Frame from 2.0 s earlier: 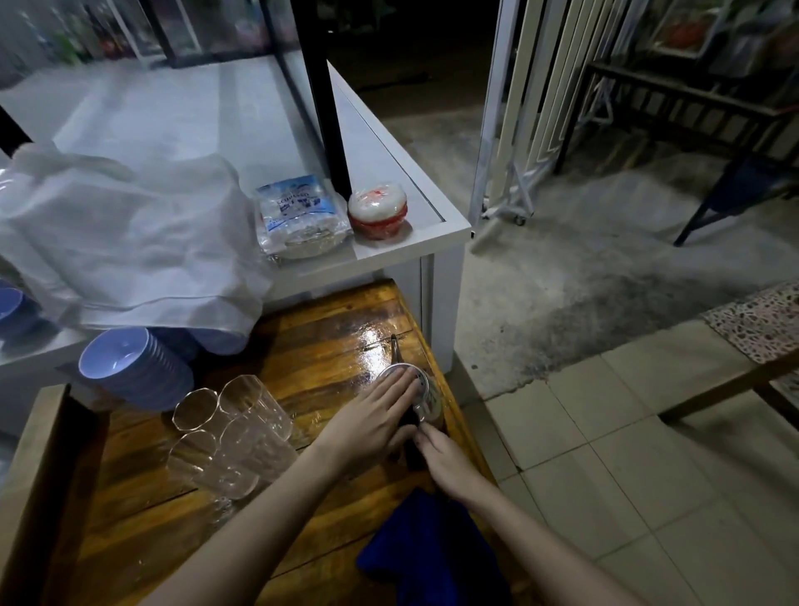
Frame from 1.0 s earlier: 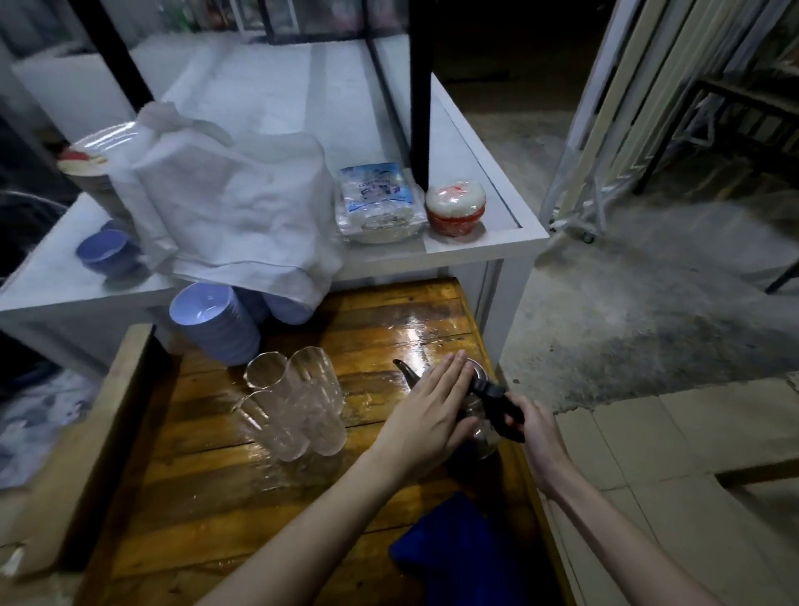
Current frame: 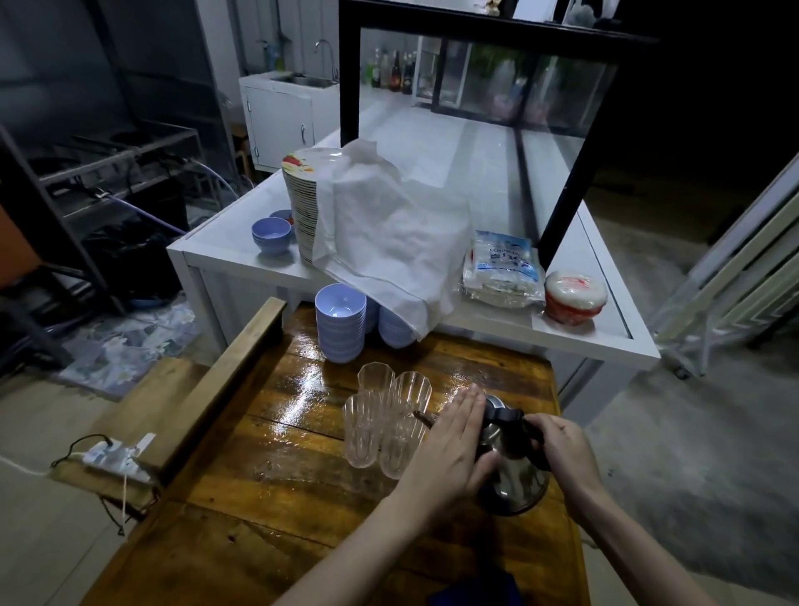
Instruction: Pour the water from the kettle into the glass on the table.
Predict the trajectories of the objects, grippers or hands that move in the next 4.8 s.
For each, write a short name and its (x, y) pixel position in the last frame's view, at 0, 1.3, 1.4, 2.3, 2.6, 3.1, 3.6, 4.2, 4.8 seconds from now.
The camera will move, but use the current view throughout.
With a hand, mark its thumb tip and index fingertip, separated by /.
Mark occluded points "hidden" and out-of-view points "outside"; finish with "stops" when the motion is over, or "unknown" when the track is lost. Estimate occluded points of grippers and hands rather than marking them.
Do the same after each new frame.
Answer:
steel kettle with black handle: (509, 462) (525, 463) (525, 463) (527, 455) (527, 453) (529, 454) (531, 451) (529, 457) (492, 425)
left hand: (500, 448)/(481, 390) (510, 450)/(487, 390) (510, 450)/(486, 390) (510, 443)/(486, 384) (509, 440)/(485, 383) (507, 443)/(485, 385) (508, 441)/(486, 383) (518, 441)/(496, 383) (478, 408)/(459, 355)
right hand: (530, 412)/(517, 438) (535, 403)/(528, 434) (535, 402)/(529, 435) (535, 395)/(528, 424) (534, 392)/(528, 423) (534, 390)/(529, 422) (535, 388)/(530, 419) (548, 398)/(535, 427) (510, 366)/(498, 392)

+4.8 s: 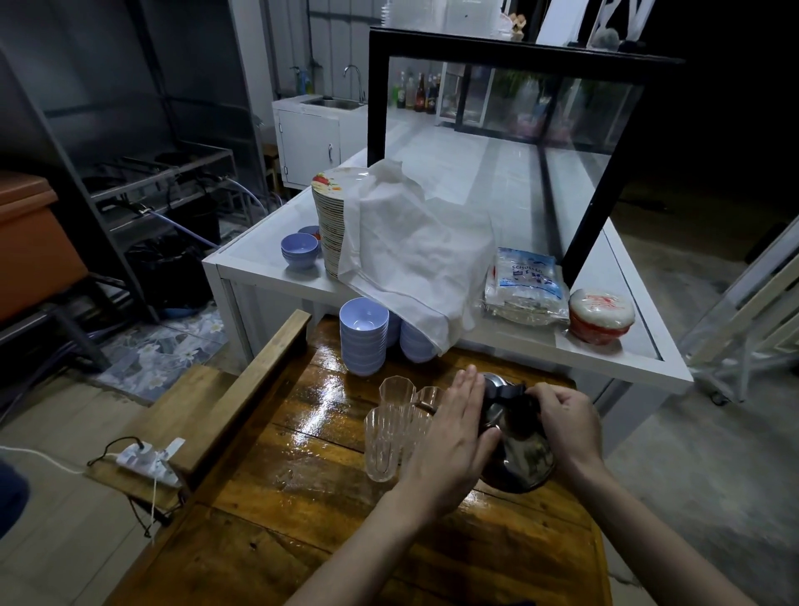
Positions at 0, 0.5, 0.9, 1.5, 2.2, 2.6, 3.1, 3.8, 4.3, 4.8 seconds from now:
steel kettle with black handle: (514, 444) (501, 427) (502, 423) (501, 418) (501, 415) (499, 412) (502, 411) (506, 409) (507, 411) (532, 433)
left hand: (499, 425)/(481, 371) (476, 420)/(454, 370) (476, 417)/(450, 368) (476, 413)/(449, 365) (476, 410)/(448, 362) (475, 410)/(446, 362) (477, 407)/(448, 361) (480, 408)/(451, 359) (482, 407)/(454, 358) (522, 405)/(504, 356)
right hand: (533, 384)/(521, 410) (504, 367)/(500, 394) (502, 361)/(504, 390) (499, 354)/(500, 385) (499, 352)/(500, 381) (495, 349)/(495, 379) (499, 347)/(499, 375) (500, 343)/(502, 374) (506, 349)/(512, 379) (552, 376)/(541, 398)

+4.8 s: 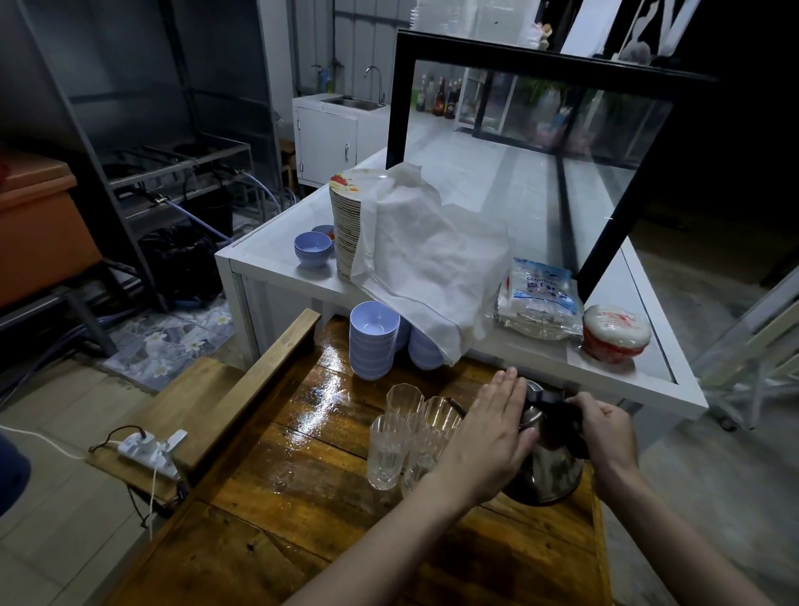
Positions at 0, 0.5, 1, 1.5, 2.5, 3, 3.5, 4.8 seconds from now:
steel kettle with black handle: (544, 455) (548, 422) (548, 420) (546, 412) (536, 402) (542, 404) (553, 426) (483, 372)
left hand: (537, 426)/(519, 372) (523, 412)/(499, 365) (524, 412)/(495, 366) (520, 404)/(489, 360) (515, 401)/(482, 356) (520, 402)/(488, 356) (530, 400)/(508, 358) (469, 386)/(429, 348)
right hand: (568, 396)/(554, 418) (551, 363)/(546, 388) (545, 358)/(543, 384) (538, 349)/(537, 374) (524, 345)/(528, 362) (531, 347)/(535, 364) (562, 364)/(554, 391) (467, 320)/(477, 344)

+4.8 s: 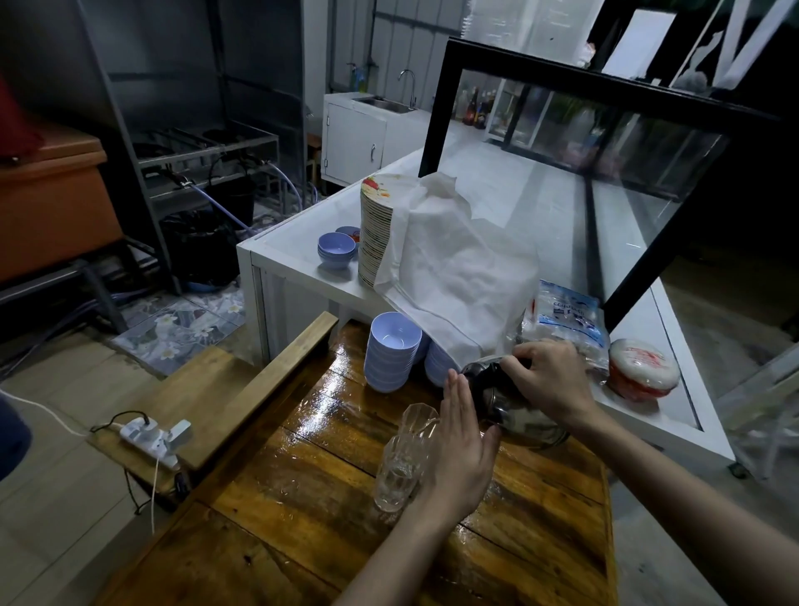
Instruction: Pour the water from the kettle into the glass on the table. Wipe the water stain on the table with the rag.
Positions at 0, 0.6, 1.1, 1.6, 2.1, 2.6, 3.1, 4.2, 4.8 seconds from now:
steel kettle with black handle: (516, 407) (507, 397) (496, 391) (488, 390) (487, 389) (520, 412) (575, 502) (583, 556) (577, 540)
left hand: (500, 422)/(458, 373) (498, 418)/(454, 371) (491, 415)/(445, 369) (483, 412)/(437, 369) (484, 411)/(438, 369) (509, 406)/(482, 360) (590, 494)/(588, 444) (608, 564)/(631, 517) outside
right hand: (504, 350)/(510, 375) (499, 346)/(515, 370) (485, 344)/(503, 366) (475, 343)/(489, 362) (478, 344)/(497, 364) (533, 353)/(536, 384) (625, 484)/(605, 500) (649, 562)/(632, 568) outside

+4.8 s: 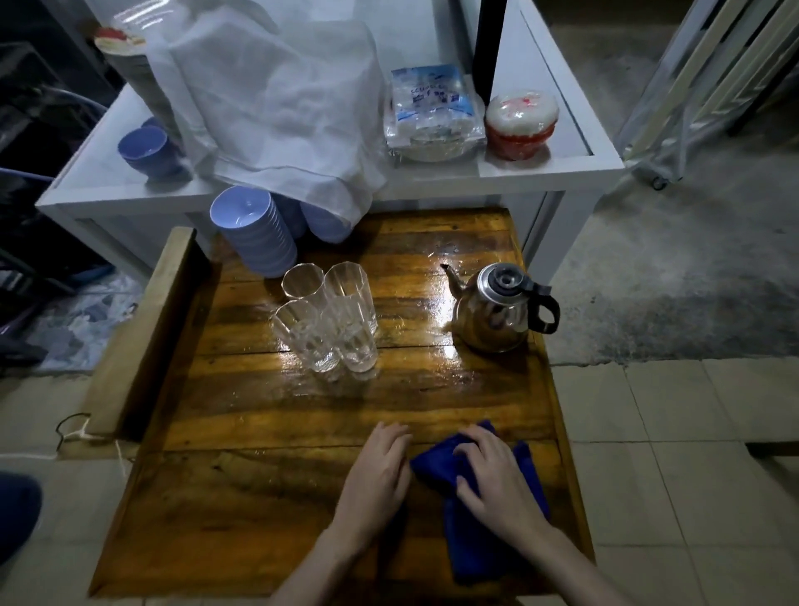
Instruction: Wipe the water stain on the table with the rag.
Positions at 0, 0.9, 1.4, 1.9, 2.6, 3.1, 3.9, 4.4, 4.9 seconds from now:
blue rag: (481, 500) (439, 478) (313, 504) (384, 456) (229, 511) (211, 508) (181, 377) (160, 422) (208, 427)
left hand: (409, 462)/(416, 434) (192, 482)/(180, 458) (191, 479)/(177, 453) (190, 479)/(175, 454) (190, 479)/(175, 453) (169, 480)/(170, 449) (175, 479)/(168, 447) (189, 475)/(164, 447) (182, 474)/(163, 447)
right hand: (455, 474)/(452, 450) (442, 460)/(463, 422) (332, 504)/(342, 457) (401, 439)/(417, 405) (273, 522)/(263, 485) (260, 538)/(248, 496) (198, 377)/(203, 346) (188, 426)/(189, 392) (246, 433)/(256, 392)

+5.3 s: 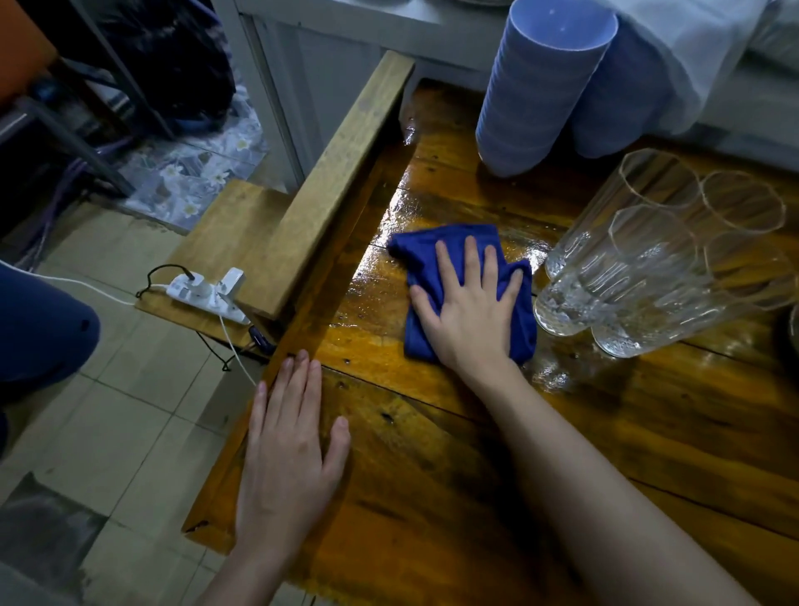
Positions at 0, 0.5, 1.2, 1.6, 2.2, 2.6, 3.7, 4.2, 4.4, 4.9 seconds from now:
blue rag: (464, 290) (429, 391) (718, 499) (726, 593) (752, 510) (731, 402) (736, 463) (625, 538) (718, 498) (518, 426)
left hand: (341, 414)/(314, 360) (344, 416)/(316, 361) (535, 475)/(519, 407) (586, 459)/(571, 402) (589, 457)/(575, 400) (584, 455)/(574, 400) (585, 456)/(576, 400) (428, 446)/(428, 390) (369, 430)/(368, 365) (364, 426)/(366, 362)
right hand: (419, 282)/(448, 243) (387, 407)/(394, 348) (667, 476)/(690, 421) (685, 587)/(720, 523) (700, 487)/(720, 429) (688, 378)/(703, 336) (693, 455)/(695, 403) (597, 549)/(588, 476) (663, 493)/(666, 430) (464, 422)/(488, 370)

